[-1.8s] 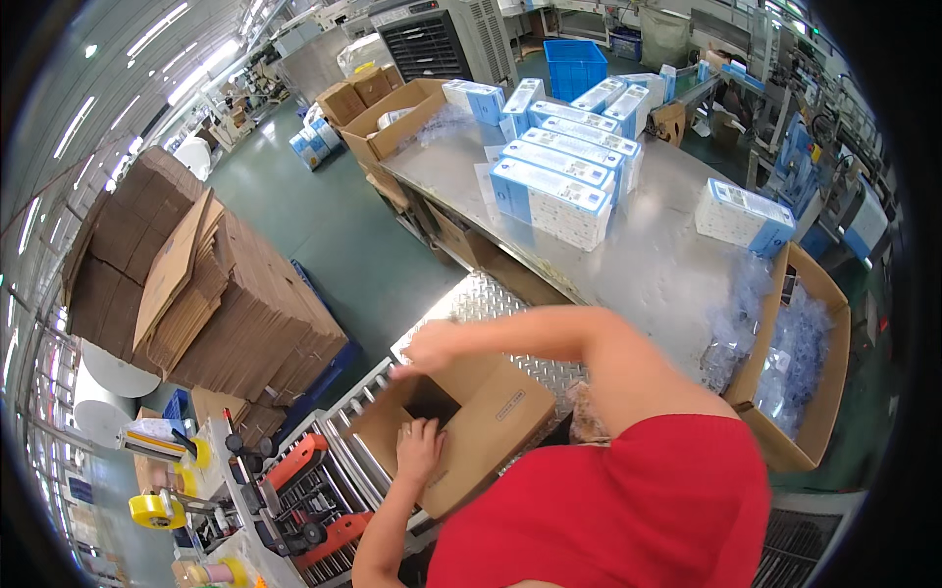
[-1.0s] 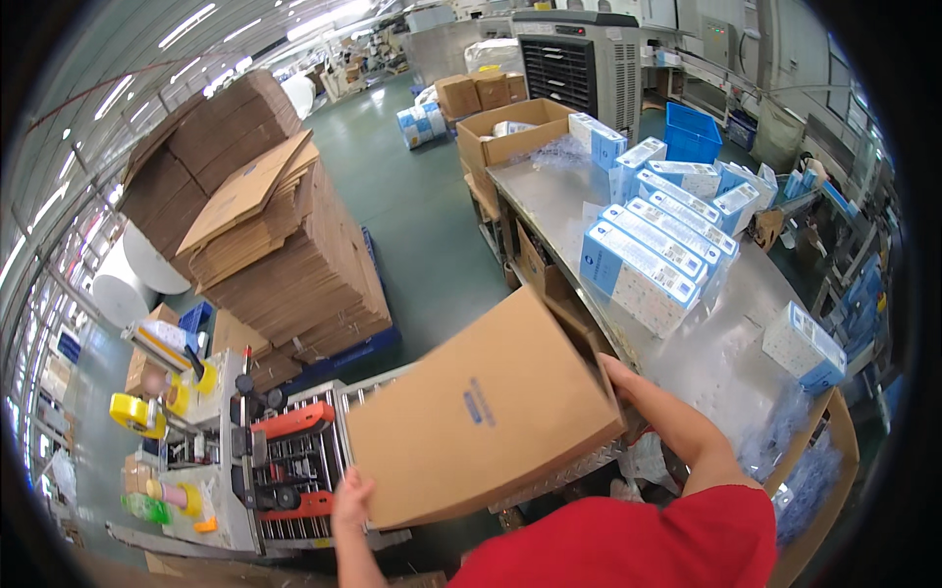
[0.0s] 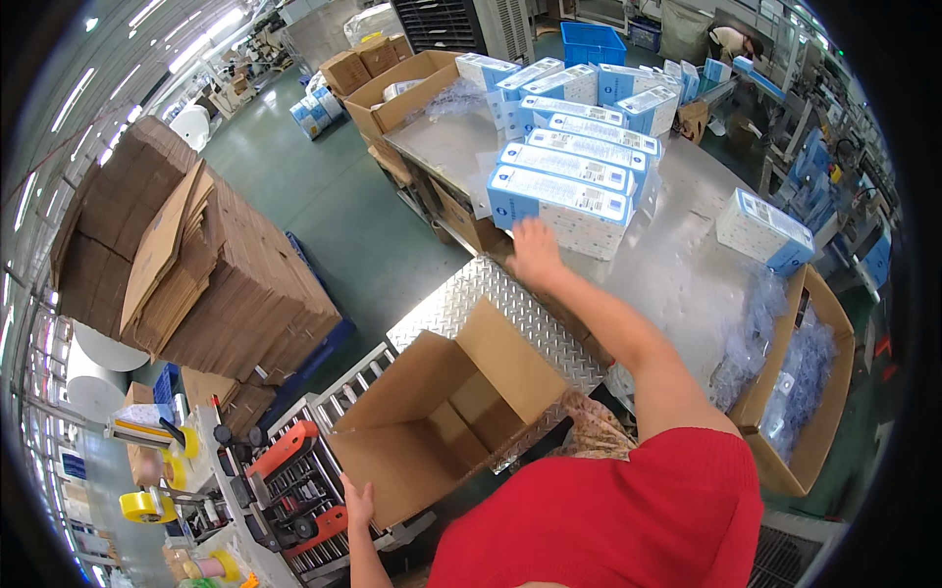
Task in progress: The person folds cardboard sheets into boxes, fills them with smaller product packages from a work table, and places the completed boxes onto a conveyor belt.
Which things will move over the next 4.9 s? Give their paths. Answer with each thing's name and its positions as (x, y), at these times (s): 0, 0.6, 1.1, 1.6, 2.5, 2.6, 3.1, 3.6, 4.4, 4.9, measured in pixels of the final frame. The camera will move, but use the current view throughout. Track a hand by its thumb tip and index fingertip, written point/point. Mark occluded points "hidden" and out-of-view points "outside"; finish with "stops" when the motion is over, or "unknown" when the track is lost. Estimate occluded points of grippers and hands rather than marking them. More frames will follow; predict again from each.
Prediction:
brown cardboard box: (442, 419) (510, 419) stops
blue and white tissue pack: (559, 210) (640, 227) (675, 245) (648, 180) (384, 414) (390, 428) (483, 393) (493, 412) stops
blue and white tissue pack: (567, 169) (567, 169) (565, 200) (460, 253) (512, 443) (514, 440) (523, 429) stops
blue and white tissue pack: (586, 150) (586, 150) (586, 150) (586, 150) (586, 150) (586, 150) (586, 150) (572, 196) (675, 263) (658, 221)
blue and white tissue pack: (603, 134) (603, 134) (603, 134) (603, 134) (603, 134) (603, 134) (603, 134) (603, 134) (591, 186) (574, 140)
left hand: (371, 484)/(352, 469) (526, 213)/(536, 176) (556, 222)/(574, 191) (410, 262)/(380, 239) (515, 438)/(508, 410) (514, 446)/(508, 418) (521, 451)/(519, 426) (532, 377)/(542, 366) (598, 212)/(610, 173) (538, 190)/(501, 143)
right hand: (510, 258)/(520, 227) (639, 261)/(620, 217) (674, 275)/(660, 242) (658, 211)/(664, 189) (456, 419)/(430, 370) (465, 431)/(435, 381) (494, 403)/(473, 382) (524, 219)/(531, 196) (672, 281)/(665, 243) (692, 257)/(703, 206)

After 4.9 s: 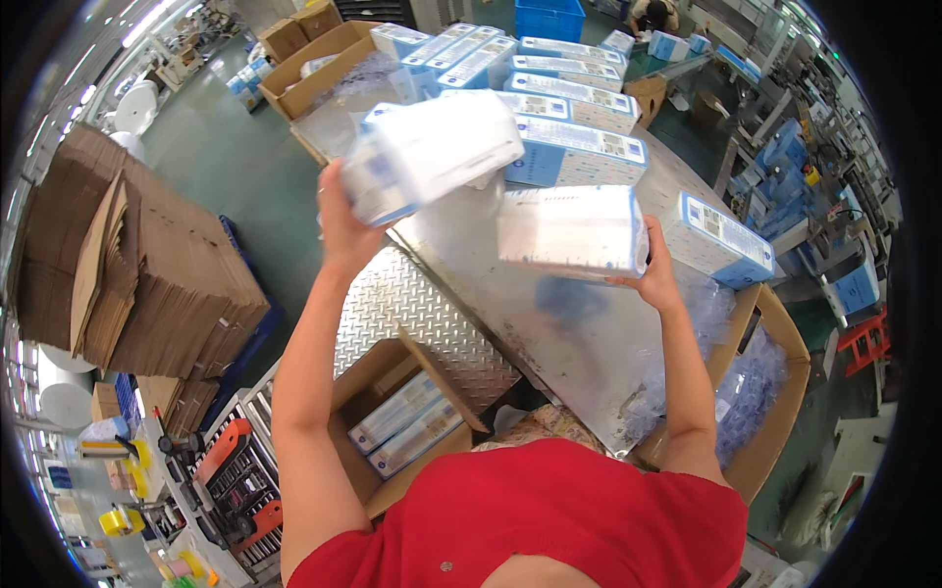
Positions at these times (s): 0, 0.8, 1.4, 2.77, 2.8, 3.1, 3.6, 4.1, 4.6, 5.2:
blue and white tissue pack: (571, 231) (301, 381) (390, 391) stops
blue and white tissue pack: (434, 154) (407, 445) (411, 455) (419, 450) stops
blue and white tissue pack: (380, 118) (380, 118) (380, 118) (380, 118) (380, 118) (380, 118) (380, 118) (380, 118) (434, 142) (448, 174)
blue and white tissue pack: (577, 154) (577, 154) (577, 154) (577, 154) (577, 154) (577, 154) (577, 154) (577, 154) (599, 261) (604, 272)
small clear plastic piece: hidden hidden hidden (704, 316) (705, 315) (707, 312) (413, 390) hidden hidden hidden
left hand: (403, 210)/(353, 160) (416, 458)/(408, 425) (446, 442)/(437, 421) (439, 414)/(433, 395) (436, 416)/(430, 396) (402, 448)/(396, 424) (411, 411)/(406, 378) (390, 392)/(394, 370) (436, 170)/(454, 134) (434, 203)/(416, 149)
right hand: (606, 282)/(630, 221) (368, 443)/(340, 378) (383, 398)/(368, 391) (690, 321)/(696, 318) (690, 321)/(695, 319) (698, 316)/(704, 319) (417, 386)/(440, 388) (627, 270)/(640, 235) (601, 285)/(590, 238) (597, 288)/(595, 244)

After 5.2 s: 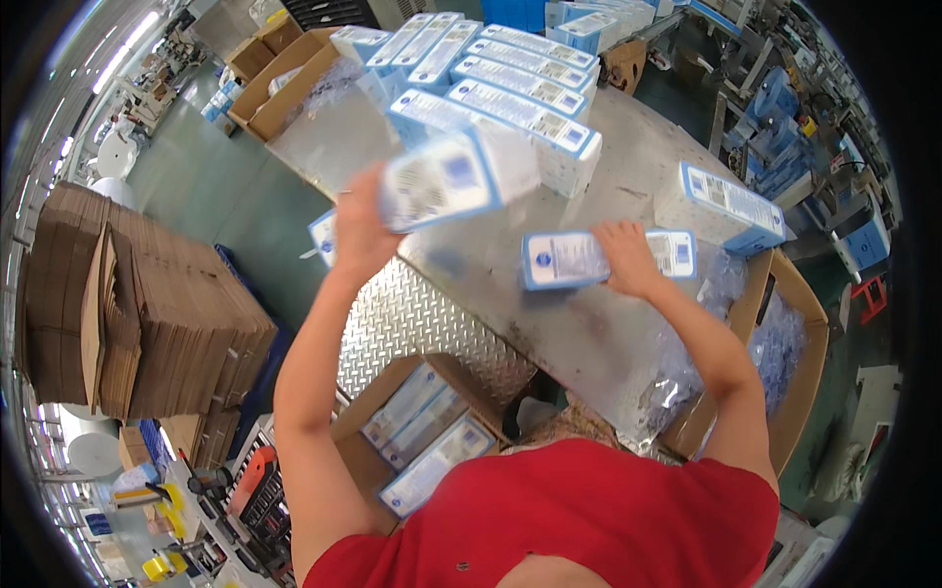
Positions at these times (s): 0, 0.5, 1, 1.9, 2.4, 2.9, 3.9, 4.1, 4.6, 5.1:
brown cardboard box: (419, 437) (419, 437) (419, 437) (406, 446) (404, 446) (323, 457) (243, 566) stops
blue and white tissue pack: (419, 191) (374, 449) (419, 431) (428, 426) hidden hidden hidden hidden hidden hidden
blue and white tissue pack: (608, 259) (476, 230) (336, 356) (398, 399) hidden hidden hidden hidden hidden hidden
left hand: (415, 217)/(386, 164) (393, 453)/(369, 421) (440, 437)/(412, 408) (441, 494)/(407, 451) (398, 455)/(350, 453) (315, 445)/(290, 432) (220, 548)/(200, 551) unknown
right hand: (602, 278)/(595, 232) (539, 199)/(500, 191) (378, 399)/(359, 355) (442, 412)/(433, 367) (457, 379)/(451, 363) (379, 395)/(375, 362) (274, 424)/(265, 415) (301, 396)/(304, 396) (292, 425)/(297, 421) (158, 525)/(87, 483)

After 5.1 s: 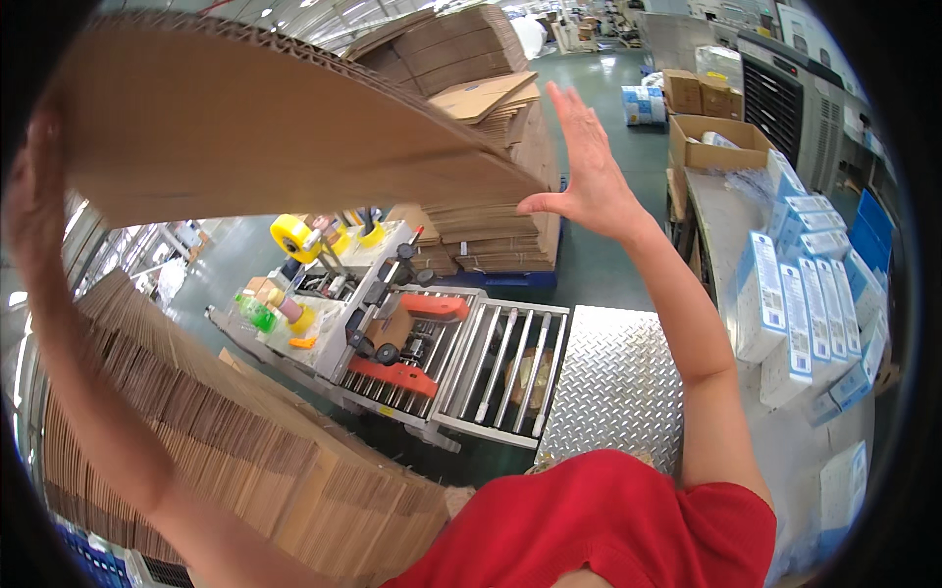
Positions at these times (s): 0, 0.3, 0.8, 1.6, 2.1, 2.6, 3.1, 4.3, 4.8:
brown cardboard box: (280, 132) (559, 294) (605, 363) (551, 359) (564, 370) (622, 379) (583, 376) (669, 376) (669, 376)
blue and white tissue pack: (760, 297) (760, 297) (760, 297) (760, 297) (760, 297) (760, 297) (760, 297) (700, 300) (702, 303)
blue and white tissue pack: (790, 331) (790, 331) (790, 331) (790, 331) (790, 331) (790, 331) (790, 331) (780, 373) (775, 374)
left hand: (71, 104)/(69, 99) (385, 214)/(361, 214) (543, 323)/(530, 317) (509, 414)/(519, 393) (548, 379)/(559, 367) (496, 391)/(500, 386) (516, 364)/(491, 318) (676, 304)/(699, 313) (673, 292)/(690, 294)
right hand: (526, 191)/(549, 104) (630, 287)/(647, 279) (628, 343)/(643, 330) (534, 369)/(526, 348) (593, 371)/(611, 341) (722, 393)/(716, 395) (604, 382)/(635, 340) (757, 434)/(796, 391) (757, 434)/(794, 393)

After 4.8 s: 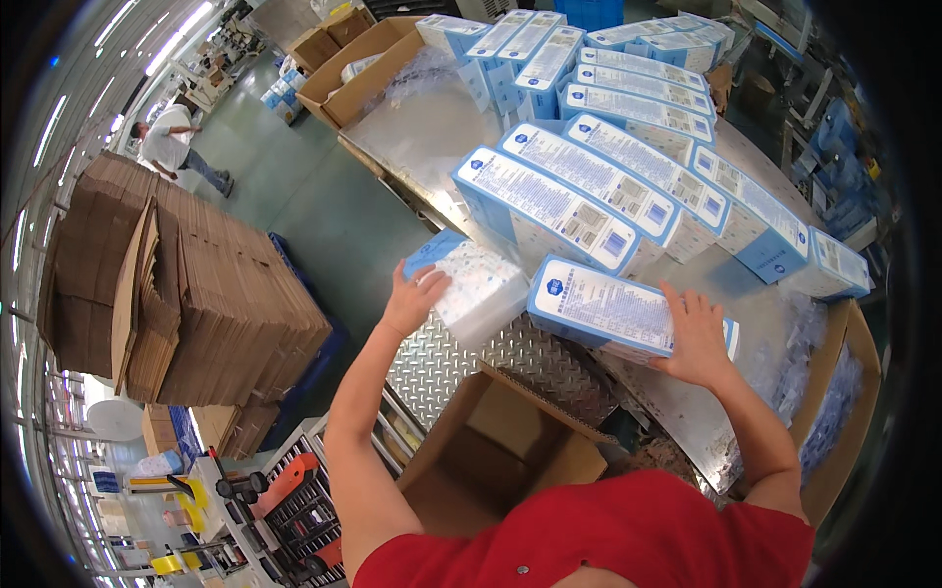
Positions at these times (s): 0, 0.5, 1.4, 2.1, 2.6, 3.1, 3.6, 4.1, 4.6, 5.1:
blue and white tissue pack: (468, 287) (505, 258) (432, 213) (497, 487) (506, 490) (506, 490) (503, 476) (509, 462) (542, 482) (524, 526)
blue and white tissue pack: (630, 313) (633, 317) (637, 306) (641, 227) (746, 218) (689, 225) (525, 311) (460, 444) (492, 458) (495, 465)
blue and white tissue pack: (543, 215) (543, 215) (543, 215) (543, 215) (521, 231) (552, 191) stops
left hand: (430, 294)/(447, 280) (471, 227)/(471, 203) (403, 259)/(347, 186) (540, 474)/(546, 454) (542, 231)/(505, 212) (556, 239)/(547, 211) (473, 505)/(478, 462) (505, 476)/(506, 448) (535, 485)/(531, 459) (479, 404)/(487, 394)
right hand: (658, 363)/(669, 285) (664, 359)/(672, 282) (665, 327)/(667, 275) (679, 265)/(684, 230) (776, 262)/(742, 247) (741, 223)/(696, 213) (612, 272)/(547, 260) (506, 467)/(506, 415) (508, 448)/(493, 434) (548, 319)/(560, 316)

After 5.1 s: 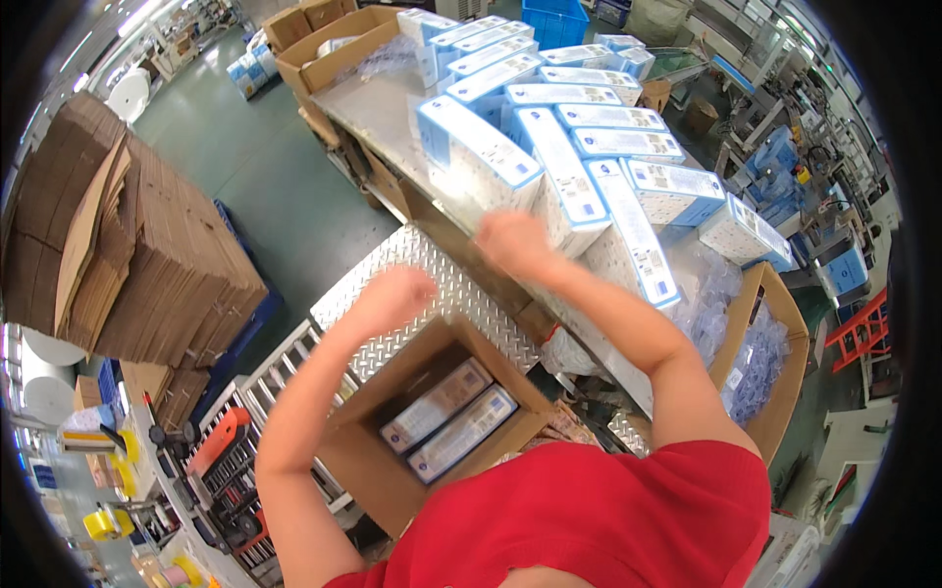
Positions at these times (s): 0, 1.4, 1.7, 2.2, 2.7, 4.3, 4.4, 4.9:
blue and white tissue pack: (478, 156) (416, 444) (455, 454) (462, 451) stops
blue and white tissue pack: (561, 179) (498, 170) (464, 210) (416, 412) (409, 396) (447, 386) (447, 386) hidden
blue and white tissue pack: (631, 240) (631, 240) (631, 240) (631, 240) (631, 240) (618, 249) (596, 255) (556, 269)
left hand: (423, 306)/(430, 297) (423, 459)/(396, 416) (480, 427)/(464, 412) (456, 413)/(441, 397) (429, 441)/(399, 407) (468, 295)/(468, 270) (553, 288)/(559, 222) (558, 288)/(567, 243)
right hand: (483, 238)/(493, 239) (562, 155)/(524, 149) (540, 164)/(472, 162) (436, 406)/(391, 421) (452, 408)/(436, 400) (617, 264)/(647, 221) (604, 285)/(612, 231) (668, 212)/(664, 173)

